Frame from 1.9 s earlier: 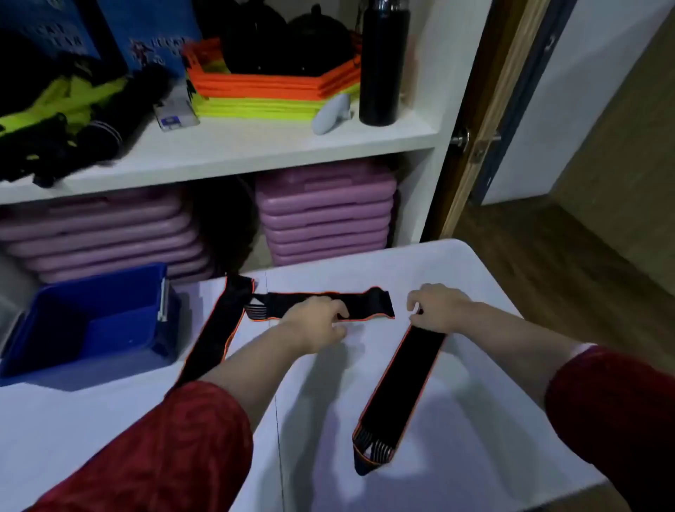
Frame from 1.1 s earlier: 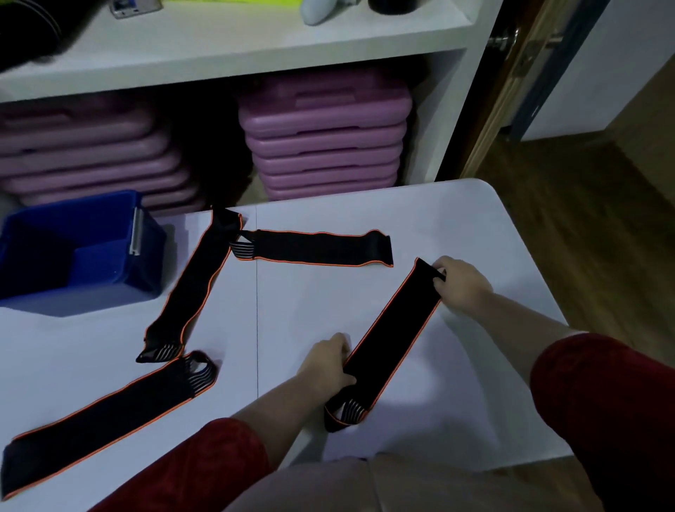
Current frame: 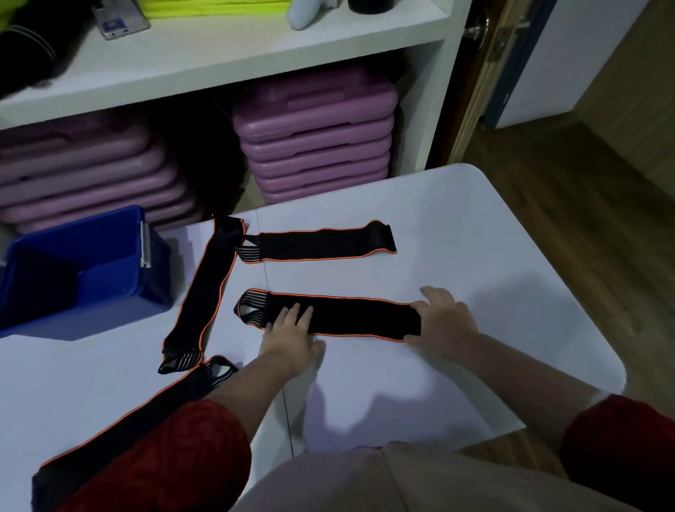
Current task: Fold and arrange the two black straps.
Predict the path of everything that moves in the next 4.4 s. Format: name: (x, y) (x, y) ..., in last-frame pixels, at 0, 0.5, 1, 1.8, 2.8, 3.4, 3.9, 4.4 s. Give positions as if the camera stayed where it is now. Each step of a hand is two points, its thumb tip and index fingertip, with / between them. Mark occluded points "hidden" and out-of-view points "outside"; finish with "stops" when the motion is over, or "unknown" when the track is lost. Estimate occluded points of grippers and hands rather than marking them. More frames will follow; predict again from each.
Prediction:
black strap with orange edges: (340, 317) (335, 316) (338, 316) (347, 333) stops
black strap with orange edges: (319, 244) (319, 244) (319, 244) (337, 232) (350, 243) (323, 273) (324, 300) (334, 300)
left hand: (322, 338)/(307, 304) (330, 321)/(313, 281) (312, 303)/(303, 266) (334, 255)/(328, 235) (326, 231)/(329, 223) (308, 270)/(312, 242) (339, 339)/(335, 327) (347, 345)/(309, 293)
right hand: (409, 337)/(411, 309) (391, 367)/(379, 349) (388, 275)/(381, 250) (383, 230)/(380, 235) (363, 229)/(358, 228) (331, 227)/(334, 210) (329, 279)/(309, 249) (364, 322)/(354, 298)

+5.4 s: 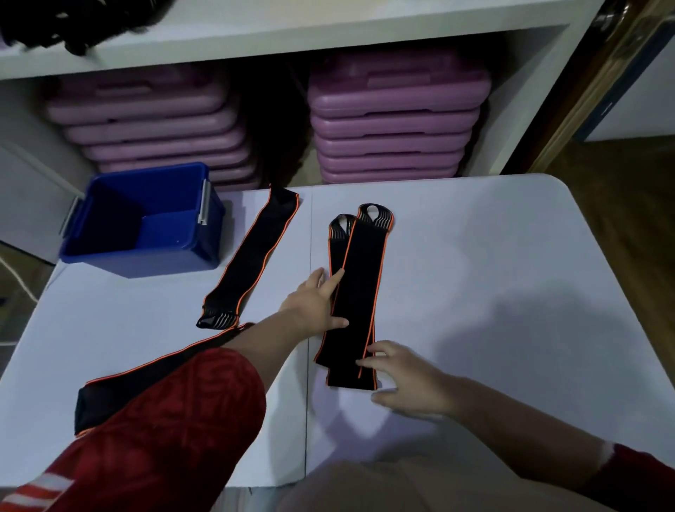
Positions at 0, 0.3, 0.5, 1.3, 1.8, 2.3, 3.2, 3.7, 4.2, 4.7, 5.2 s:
black strap with orange edges: (340, 253) (338, 250) (338, 250) (338, 250) (342, 363) (346, 361) (340, 267) (340, 267) hidden hidden hidden
black strap with orange edges: (359, 287) (357, 288) (357, 286) (352, 281) (350, 277) (348, 282) (356, 307) (357, 301) (356, 295) stops
left hand: (347, 322)/(340, 267) (349, 315)/(332, 267) (351, 288)/(334, 254) (344, 254)/(342, 248) (320, 316)/(325, 313) (309, 334)/(315, 326) (321, 349)/(324, 337) (330, 291)/(320, 279) (339, 262)/(339, 259) (340, 263)/(343, 257) (343, 388)/(342, 346)
right hand: (370, 394)/(356, 358) (388, 360)/(372, 320) (378, 288)/(383, 271) (365, 251)/(364, 235) (349, 368)/(346, 346) (356, 358)/(347, 337) (364, 401)/(359, 365) (369, 286)/(386, 259) (359, 248)/(371, 227) (361, 256)/(377, 225) (370, 399)/(367, 345)

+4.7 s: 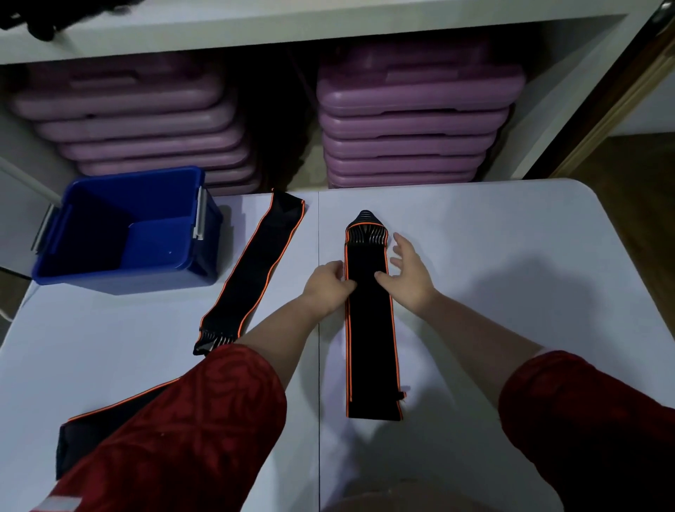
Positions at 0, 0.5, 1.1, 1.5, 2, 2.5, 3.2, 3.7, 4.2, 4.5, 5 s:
black strap with orange edges: (371, 317) (371, 319) (365, 320) (361, 321) (358, 317) (360, 317) (361, 313) (357, 307) (353, 326) (361, 324) (318, 331)
left hand: (354, 282)/(356, 274) (363, 431)/(358, 378) (349, 402)/(350, 366) (350, 394)/(350, 357) (363, 396)/(358, 353) (354, 388)/(349, 342) (358, 365)/(354, 320) (355, 343)/(353, 318) (348, 342)/(336, 330) (351, 360)/(350, 320) (306, 337)/(307, 330)
right hand: (377, 274)/(393, 238) (394, 444)/(387, 378) (382, 405)/(372, 378) (382, 378)/(380, 368) (383, 410)/(377, 369) (376, 359)/(397, 372) (372, 338)/(373, 325) (383, 359)/(370, 317) (364, 322)/(372, 322) (366, 313)/(377, 318) (324, 336)/(323, 322)

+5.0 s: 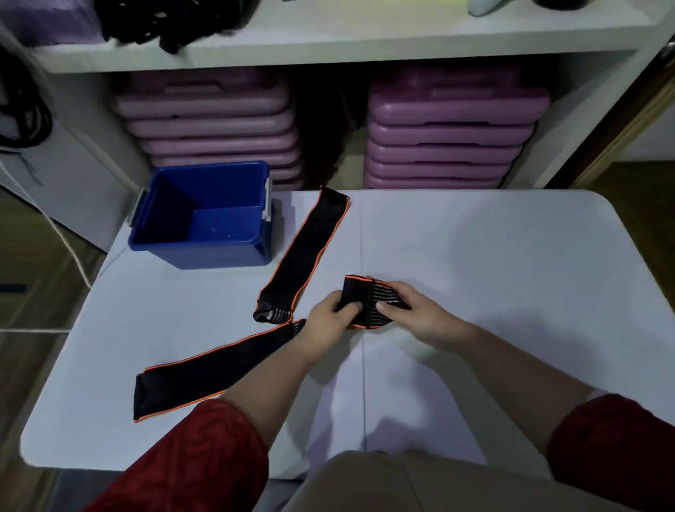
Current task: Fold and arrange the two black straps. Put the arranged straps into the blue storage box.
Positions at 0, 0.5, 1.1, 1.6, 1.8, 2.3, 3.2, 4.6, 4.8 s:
black strap with orange edges: (369, 302) (212, 298) (197, 298) stops
black strap with orange edges: (216, 372) (216, 372) (216, 372) (260, 366) (301, 368) (405, 338) (397, 318) (407, 312) (387, 324)
black strap with orange edges: (304, 254) (304, 254) (304, 254) (304, 254) (304, 254) (304, 254) (311, 258) (304, 288) (294, 281)
left hand: (360, 306)/(359, 302) (190, 301)/(196, 299) (160, 327)/(166, 320) (224, 395)/(226, 361) (276, 396)/(273, 361) (372, 361)/(373, 328) (320, 323)/(325, 319) (279, 331)/(271, 330) (265, 315)/(265, 315)
right hand: (377, 304)/(374, 294) (210, 293)/(215, 285) (191, 290)/(213, 273) (315, 382)/(303, 369) (366, 383)/(350, 374) (484, 368)/(460, 344) (471, 305)/(472, 301) (364, 306)/(358, 300) (304, 305)/(306, 308)

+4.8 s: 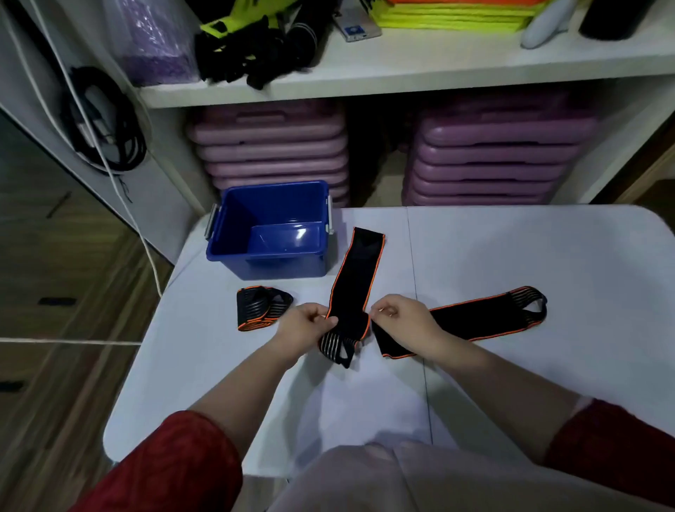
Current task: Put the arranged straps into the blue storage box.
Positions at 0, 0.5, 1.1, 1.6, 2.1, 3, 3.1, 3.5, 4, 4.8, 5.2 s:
black strap with orange edges: (353, 290) (358, 280) (458, 286) (466, 284) (452, 308) (450, 335) (451, 336) (444, 315) (440, 273) (464, 290) (462, 293)
left hand: (335, 320)/(334, 321) (320, 289)/(318, 282) (422, 290)/(456, 281) (400, 287)/(395, 284) (386, 302)/(379, 312) (407, 352)/(381, 342) (405, 352)/(383, 340) (384, 300)/(369, 301) (412, 308)/(398, 317) (458, 348)/(446, 344) (453, 332)/(439, 326)
right hand: (372, 311)/(372, 314) (364, 281)/(362, 255) (471, 260)/(439, 227) (531, 267)/(522, 268) (530, 290)/(545, 295) (526, 321)/(518, 295) (526, 323)/(520, 298) (520, 314)/(518, 290) (502, 250)/(506, 234) (481, 336)/(480, 334) (488, 334)/(491, 328)

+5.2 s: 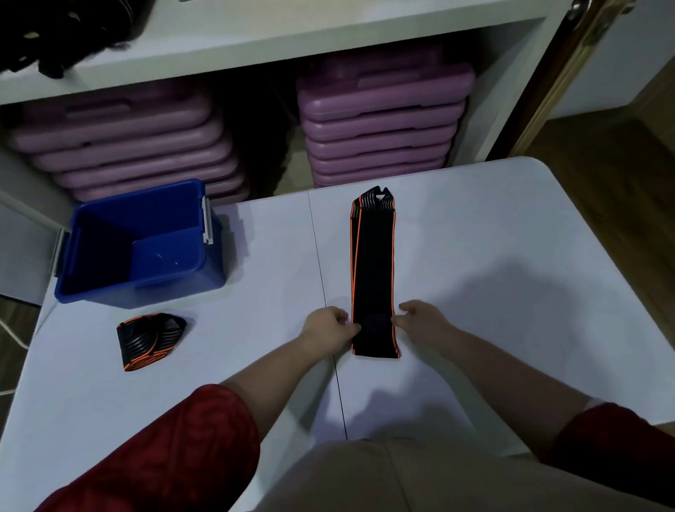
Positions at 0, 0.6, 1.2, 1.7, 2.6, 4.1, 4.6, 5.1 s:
black strap with orange edges: (374, 274) (373, 275) (371, 272) (370, 283) (373, 290) (375, 286) (373, 293) (369, 294)
left hand: (357, 325)/(347, 319) (348, 238)/(350, 246) (358, 284)/(356, 287) (365, 355)/(359, 349) (367, 355)/(365, 332) (378, 333)/(369, 336) (375, 344)/(368, 316) (377, 331)/(363, 319)
right hand: (393, 319)/(399, 309) (388, 235)/(388, 234) (389, 281)/(395, 264) (393, 353)/(381, 330) (396, 349)/(398, 342) (397, 336)/(394, 318) (391, 318)/(391, 304) (399, 338)/(387, 303)

